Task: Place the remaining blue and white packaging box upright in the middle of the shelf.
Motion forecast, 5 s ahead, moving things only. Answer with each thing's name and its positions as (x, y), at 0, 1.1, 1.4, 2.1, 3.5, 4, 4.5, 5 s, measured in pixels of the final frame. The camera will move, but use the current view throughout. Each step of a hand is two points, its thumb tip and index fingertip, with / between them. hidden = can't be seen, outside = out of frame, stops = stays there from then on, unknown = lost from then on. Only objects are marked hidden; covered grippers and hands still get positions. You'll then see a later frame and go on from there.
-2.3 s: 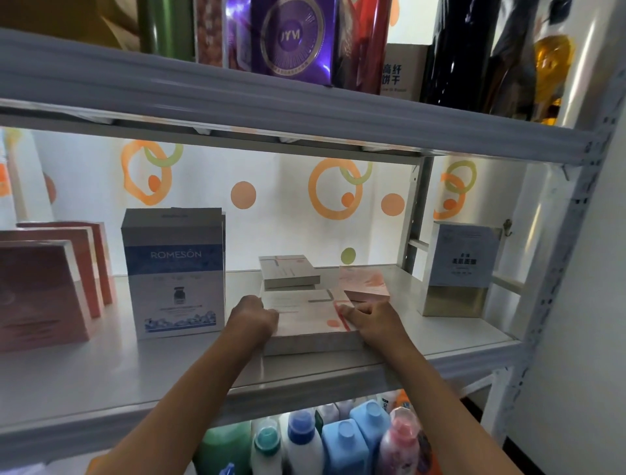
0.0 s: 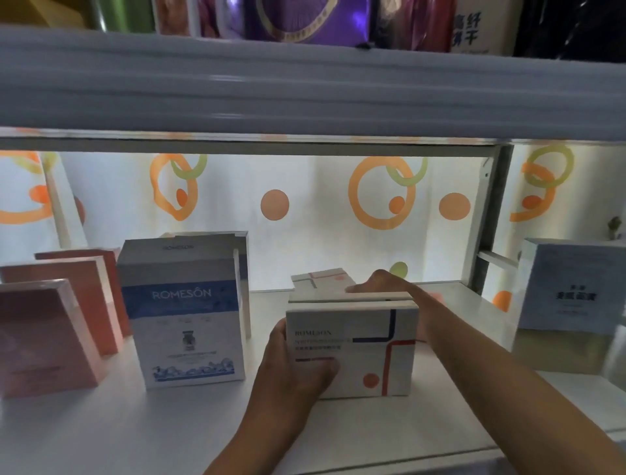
pair of white boxes with blue and red lines: (352, 348) (344, 316) stops
white box with blue and red lines: (325, 284) (440, 289) (438, 390) hidden hidden outside (350, 453) (344, 445)
left hand: (335, 358)/(308, 319) (404, 375)/(363, 302) (360, 399)/(367, 349) outside/(450, 388) outside (317, 405)/(306, 373) (304, 390)/(291, 353) (299, 384)/(279, 348)
right hand: (355, 288)/(369, 300) (445, 322)/(437, 303) (407, 396)/(408, 351) (473, 435)/(492, 415) outside/(600, 423) (431, 387)/(432, 367) (403, 370)/(412, 347) (432, 385)/(430, 354)

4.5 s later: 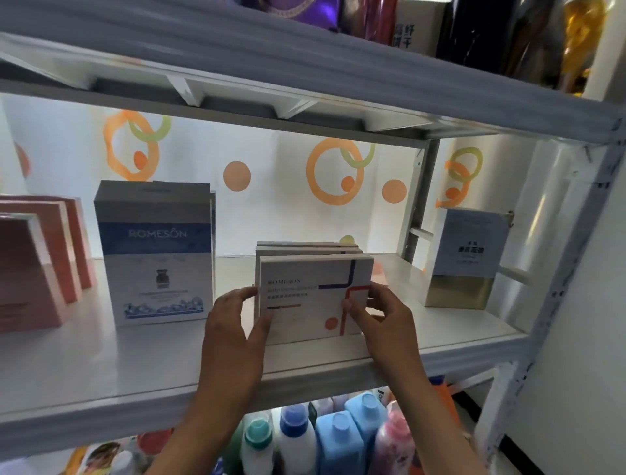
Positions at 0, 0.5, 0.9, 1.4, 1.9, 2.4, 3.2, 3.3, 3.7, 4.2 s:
white box with blue and red lines: (315, 299) (312, 296) (281, 316) stops
pink box: (379, 272) (379, 272) (380, 274) (383, 266) (393, 186) (297, 245) (40, 334) (26, 366) (91, 311) (44, 330)
left hand: (271, 308)/(260, 283) (267, 306)/(249, 282) (268, 310)/(247, 284) (270, 312)/(248, 286) (255, 312)/(245, 286) (242, 287)/(252, 267) outside outside outside outside
right hand: (348, 296)/(356, 281) (369, 310)/(368, 287) (365, 279)/(375, 263) (370, 275)/(373, 270) (399, 214)/(406, 208) (314, 315)/(326, 286) (147, 287)/(167, 252) (122, 312)/(122, 291) (144, 331)/(139, 316) (109, 359)/(105, 337)

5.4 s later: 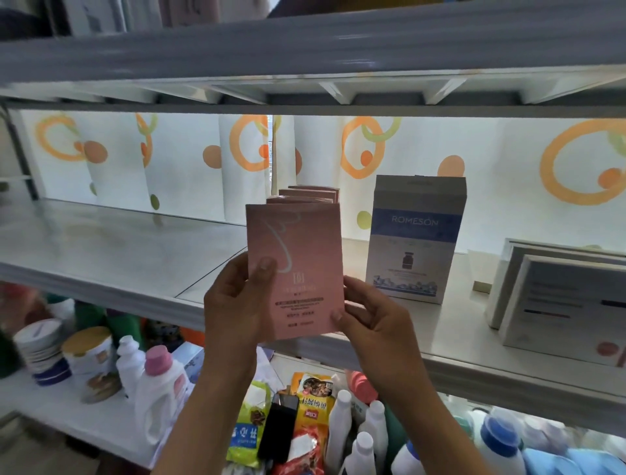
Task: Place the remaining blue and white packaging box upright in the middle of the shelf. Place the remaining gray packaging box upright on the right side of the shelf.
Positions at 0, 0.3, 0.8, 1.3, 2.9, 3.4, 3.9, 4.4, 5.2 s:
pair of white boxes with blue and red lines: (558, 253) (558, 253) (558, 253) (558, 253) (558, 253) (572, 261) (536, 276) (538, 267) (547, 254)
white box with blue and red lines: (572, 311) (572, 311) (572, 311) (572, 311) (572, 311) (623, 304) (594, 318) (577, 312) (573, 302)
pink box: (295, 270) (288, 271) (288, 254) (293, 252) (307, 257) stops
light gray box: (483, 274) (483, 274) (483, 274) (483, 274) (483, 274) (526, 284) (576, 296) outside outside
left hand: (272, 260)/(271, 254) (260, 258)/(268, 258) (265, 255)/(255, 247) (279, 273)/(261, 250) (546, 336)/(501, 264) (590, 316)/(546, 261) (560, 350)/(511, 281) (555, 332)/(509, 272) (559, 311)/(515, 260)
right hand: (334, 310)/(332, 276) (322, 307)/(325, 274) (308, 278)/(313, 256) (315, 279)/(320, 262) outside outside unknown

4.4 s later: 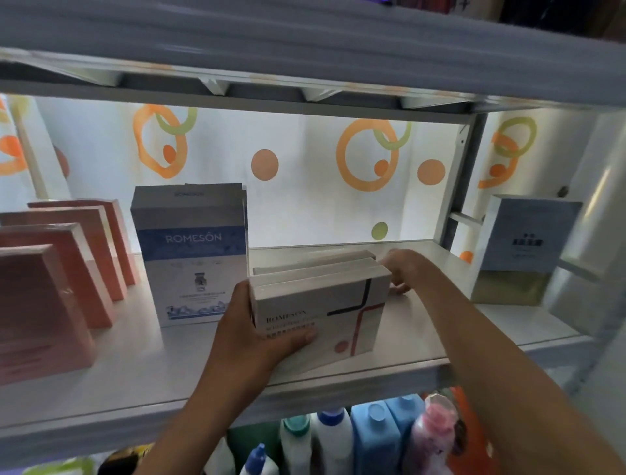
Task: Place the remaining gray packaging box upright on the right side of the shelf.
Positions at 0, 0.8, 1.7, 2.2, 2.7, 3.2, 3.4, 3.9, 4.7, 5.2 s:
pair of white boxes with blue and red lines: (313, 268) (320, 251) (327, 231) stops
white box with blue and red lines: (321, 323) (329, 300) (335, 272) stops
light gray box: (389, 284) (409, 289) (439, 274) (450, 267) (446, 270) (489, 276) (505, 274) (480, 270) (541, 275) (531, 276)
left hand: (318, 338)/(280, 285) (329, 309)/(292, 267) (328, 278)/(286, 237) (332, 284)/(281, 247) (342, 296)/(323, 283) (442, 317)/(436, 293) (459, 302)/(455, 283) (475, 304)/(479, 291) (477, 297)/(467, 264) (494, 288)/(491, 275)
right hand: (374, 280)/(382, 282) (400, 296)/(424, 295) (448, 286)/(463, 261) (462, 286)/(483, 260) (455, 295)/(479, 271) (505, 308)/(527, 285) (507, 315)/(537, 289) (457, 368)/(469, 303) (554, 310)/(537, 287) (534, 290)/(541, 276)

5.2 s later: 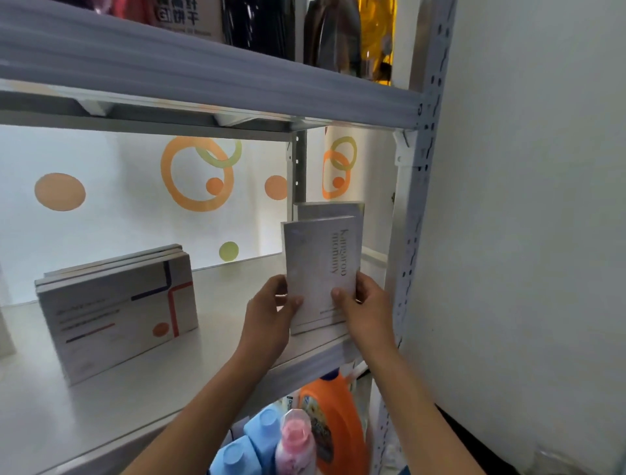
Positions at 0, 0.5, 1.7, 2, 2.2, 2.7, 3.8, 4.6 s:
light gray box: (320, 274) (330, 269) (329, 272) (333, 266) (315, 269) (237, 284) (267, 277) (310, 258)
pale blue and gold box: (333, 211) (333, 211) (333, 211) (333, 211) (333, 211) (286, 270) (317, 264) (347, 259)
left hand: (298, 292)/(298, 279) (315, 292)/(302, 278) (322, 288)/(320, 287) (336, 296)/(323, 287) (309, 305)/(297, 284) (236, 327)/(219, 301) (277, 318)/(260, 289) (312, 305)/(319, 285)
right hand: (334, 286)/(339, 272) (349, 291)/(358, 282) (349, 295)/(356, 286) (338, 299)/(341, 292) (337, 297)/(334, 289) (280, 279)/(312, 265) (297, 318)/(332, 298) (309, 305)/(355, 268)

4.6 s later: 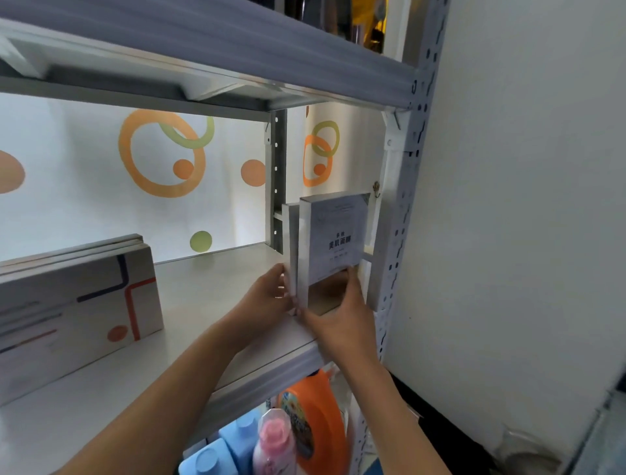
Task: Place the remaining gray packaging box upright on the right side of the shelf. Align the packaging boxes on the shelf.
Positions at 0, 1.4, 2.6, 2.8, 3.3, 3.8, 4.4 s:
light gray box: (291, 250) (298, 264) hidden hidden hidden hidden hidden
left hand: (293, 301)/(301, 280) (268, 315)/(263, 270) unknown
right hand: (290, 302)/(340, 261) (305, 302)/(319, 276) unknown

